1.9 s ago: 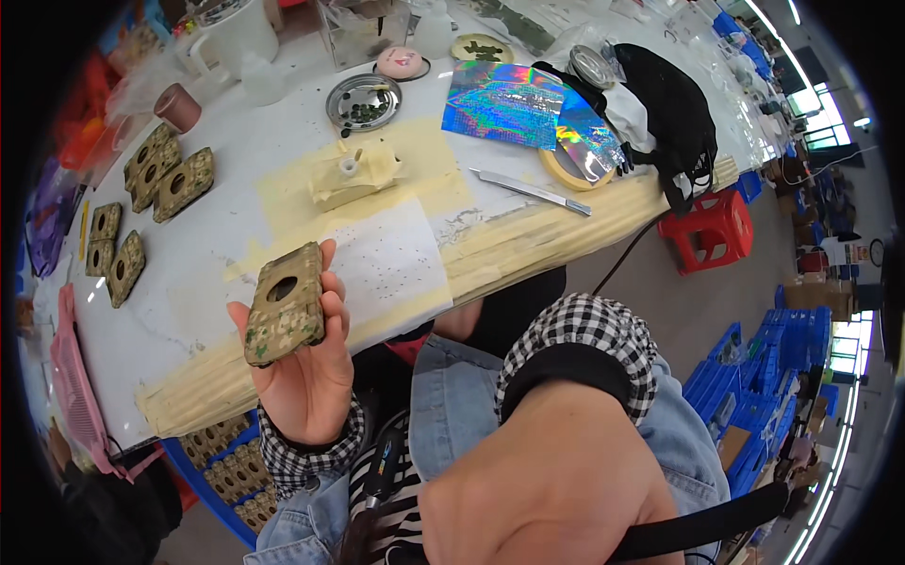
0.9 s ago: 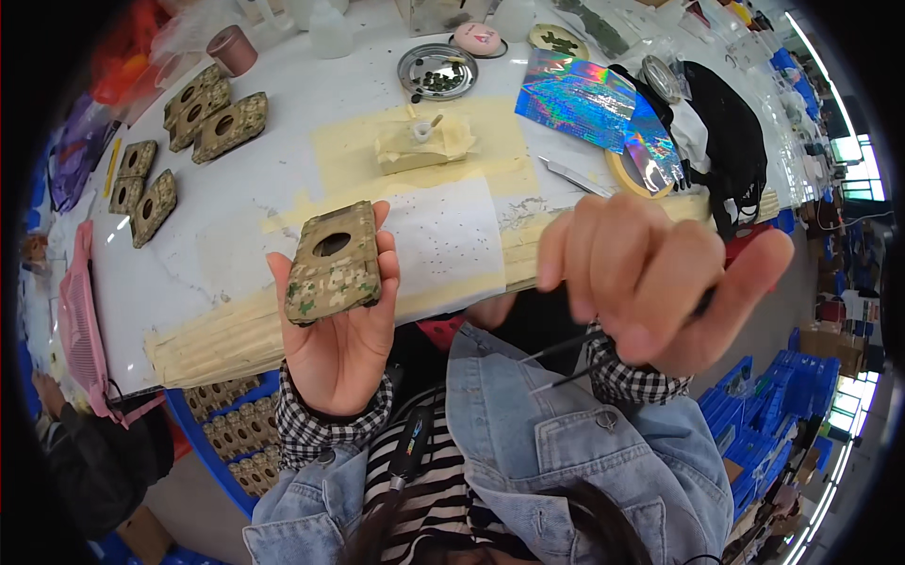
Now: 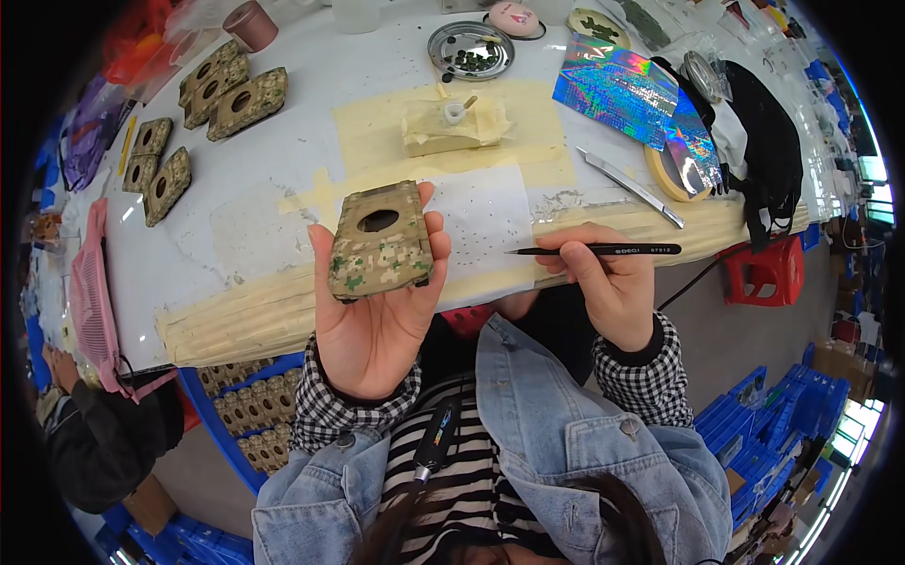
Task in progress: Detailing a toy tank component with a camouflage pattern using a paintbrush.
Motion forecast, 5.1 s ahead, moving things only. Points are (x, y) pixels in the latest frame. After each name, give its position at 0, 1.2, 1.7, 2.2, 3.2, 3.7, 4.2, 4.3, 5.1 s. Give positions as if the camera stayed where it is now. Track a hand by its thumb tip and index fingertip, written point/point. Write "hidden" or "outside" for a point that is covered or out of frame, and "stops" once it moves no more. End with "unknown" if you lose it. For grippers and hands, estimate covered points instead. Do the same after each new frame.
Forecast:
camouflage toy tank hull: (380, 240) hidden (380, 238) (411, 235) (420, 241) stops
black tweezers: (597, 250) (592, 249) (601, 244) (644, 233) (589, 223) (585, 230) stops
right hand: (565, 247)/(549, 242) (563, 245)/(544, 242) (576, 239)/(552, 236) (619, 231)/(570, 218) (497, 248)/(472, 238) (488, 257)/(469, 242) (487, 261)/(469, 238) unknown

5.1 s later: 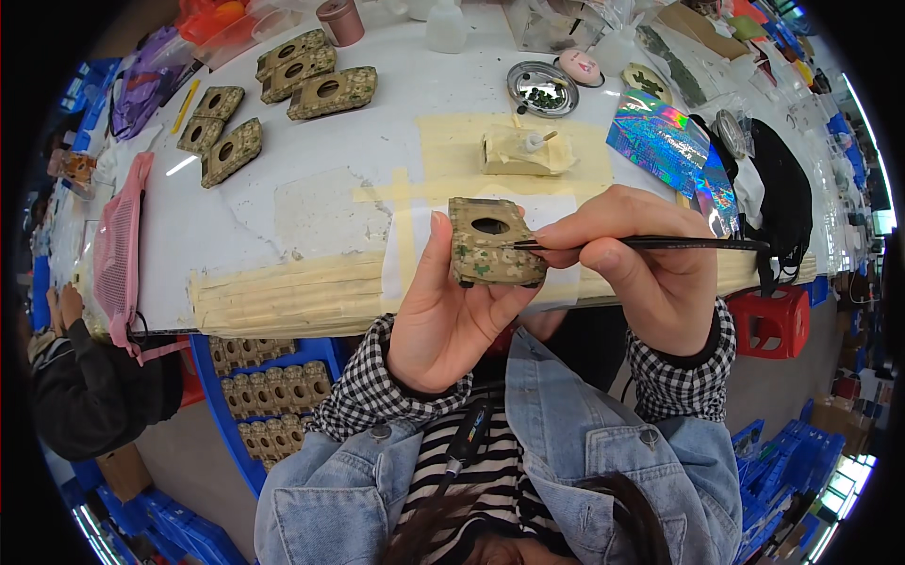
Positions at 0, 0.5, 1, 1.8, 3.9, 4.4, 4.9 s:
black tweezers: (643, 244) (643, 242) (636, 273) (635, 278) (636, 268) stops

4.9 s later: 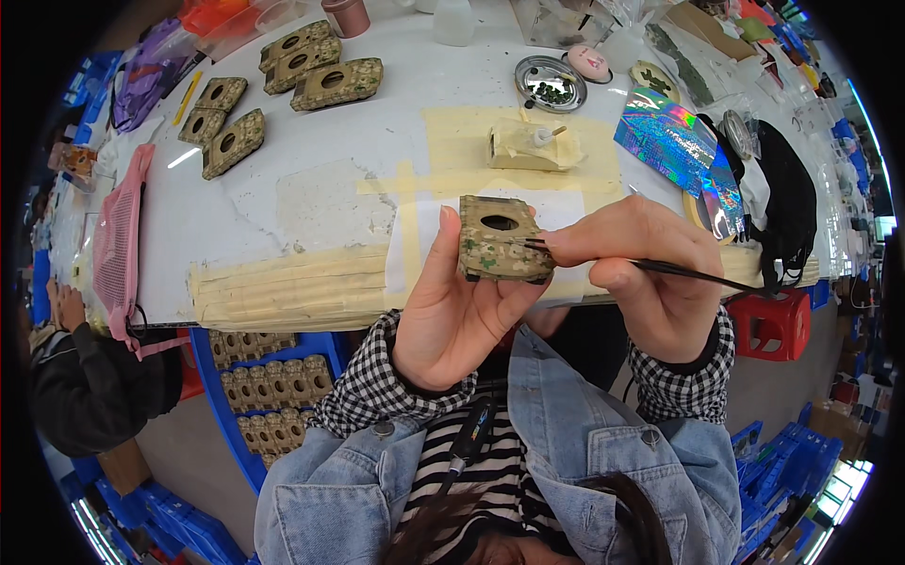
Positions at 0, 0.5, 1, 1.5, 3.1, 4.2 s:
camouflage toy tank hull: (502, 237) (497, 243) (493, 255) (468, 231) hidden (448, 235)
black tweezers: (649, 264) (663, 244) (634, 342) (643, 189) (628, 235) (638, 197)
small wooden glue applicator stick: (559, 131) (559, 131) (559, 131) (559, 131) (552, 226) (551, 133)
left hand: (433, 211)/(520, 202) (432, 214)/(516, 203) (446, 235)/(505, 184) (402, 209)/(490, 181) unknown
right hand: (576, 277)/(566, 239) (646, 255)/(636, 210) (580, 381)/(576, 324) (607, 148)/(608, 131) (567, 214)/(570, 207) (611, 167)/(617, 130)

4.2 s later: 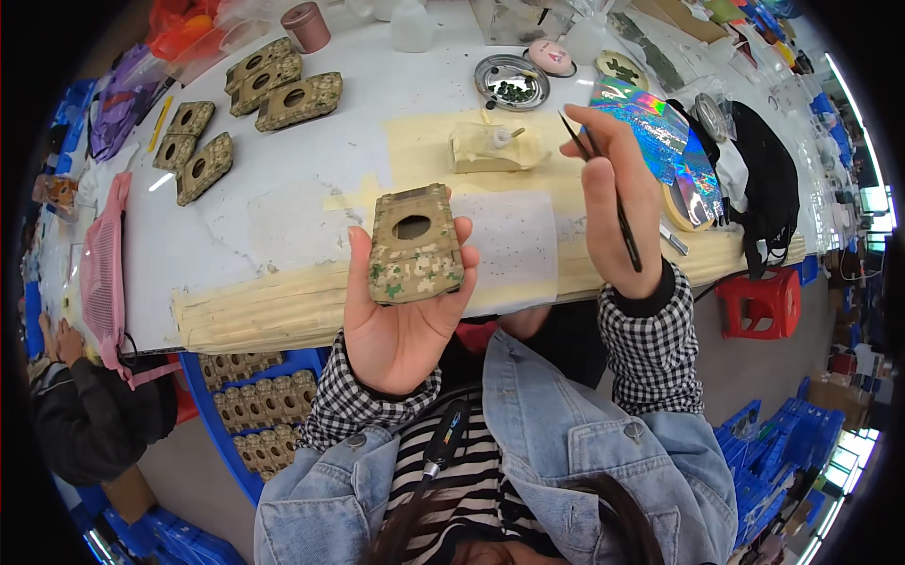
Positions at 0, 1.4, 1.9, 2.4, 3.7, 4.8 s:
black tweezers: (605, 191) (620, 273) stops
left hand: (347, 229)/(439, 192) (359, 225)/(459, 193) unknown
right hand: (575, 162)/(580, 124) (586, 266)/(583, 259) stops

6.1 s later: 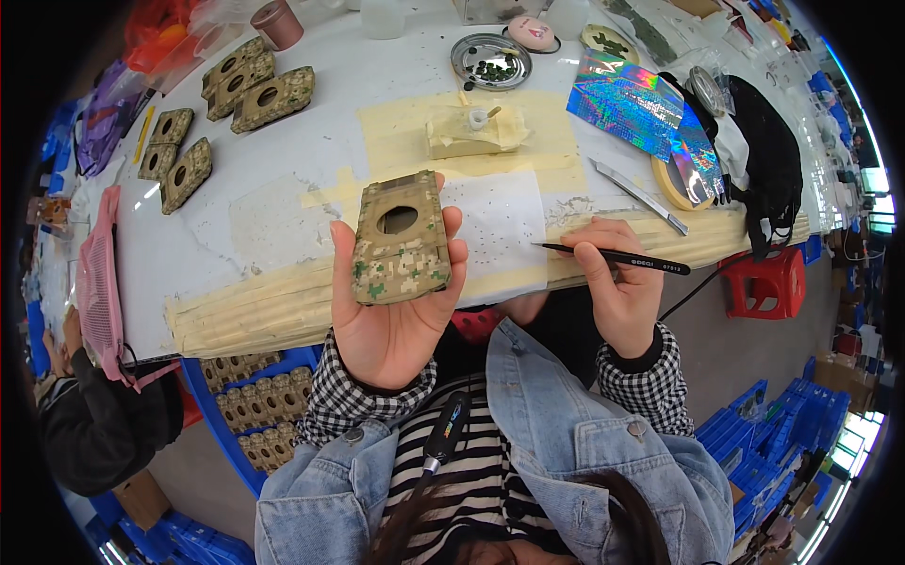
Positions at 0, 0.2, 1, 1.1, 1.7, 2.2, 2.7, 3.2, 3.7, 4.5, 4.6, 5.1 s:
black tweezers: (612, 256) (615, 253) (622, 234) (615, 236) (611, 253) (607, 261) (607, 276) (582, 354) stops
right hand: (576, 250)/(573, 242) (580, 247)/(575, 239) (540, 259)/(523, 243) (530, 261)/(511, 244) (519, 281)/(501, 256) (513, 284)/(501, 256) (512, 292)/(504, 261) (502, 340)/(500, 290) (511, 338)/(499, 289) (503, 343)/(498, 298) stops

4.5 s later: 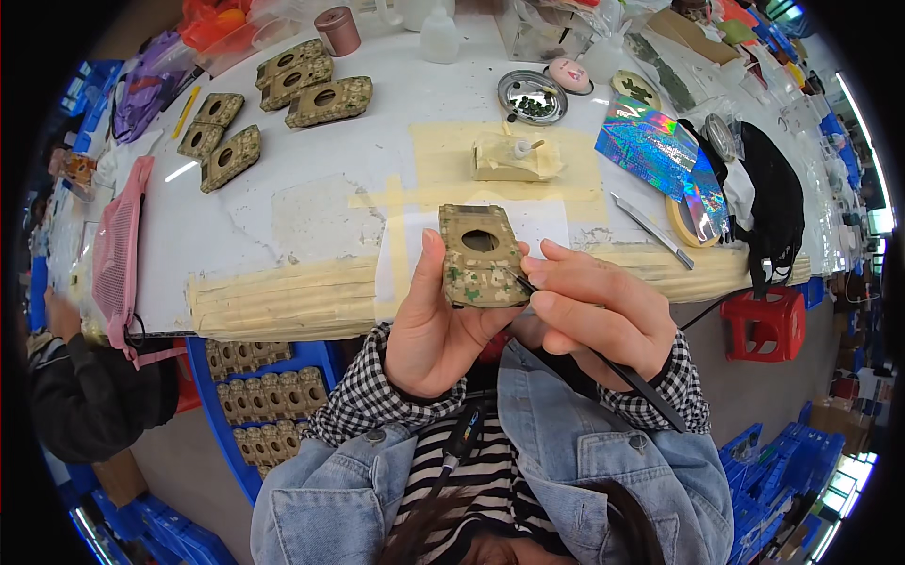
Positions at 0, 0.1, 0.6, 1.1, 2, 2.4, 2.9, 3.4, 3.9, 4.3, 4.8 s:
camouflage toy tank hull: (482, 256) (482, 256) (482, 255) (485, 256) (485, 255) (485, 256) (484, 256) (479, 255) (468, 250) (465, 247) hidden
black tweezers: (602, 355) (602, 355) (599, 354) (618, 332) (618, 329) (619, 328) (617, 327) (640, 278) (596, 178) (603, 175) (600, 220)
small wooden glue applicator stick: (536, 145) (536, 145) (536, 145) (536, 145) (536, 145) (536, 145) (536, 145) (536, 145) (536, 145) (543, 142) (532, 226)
right hand: (533, 344)/(536, 300) (533, 344)/(536, 300) (533, 343)/(536, 299) (547, 333)/(552, 288) unknown

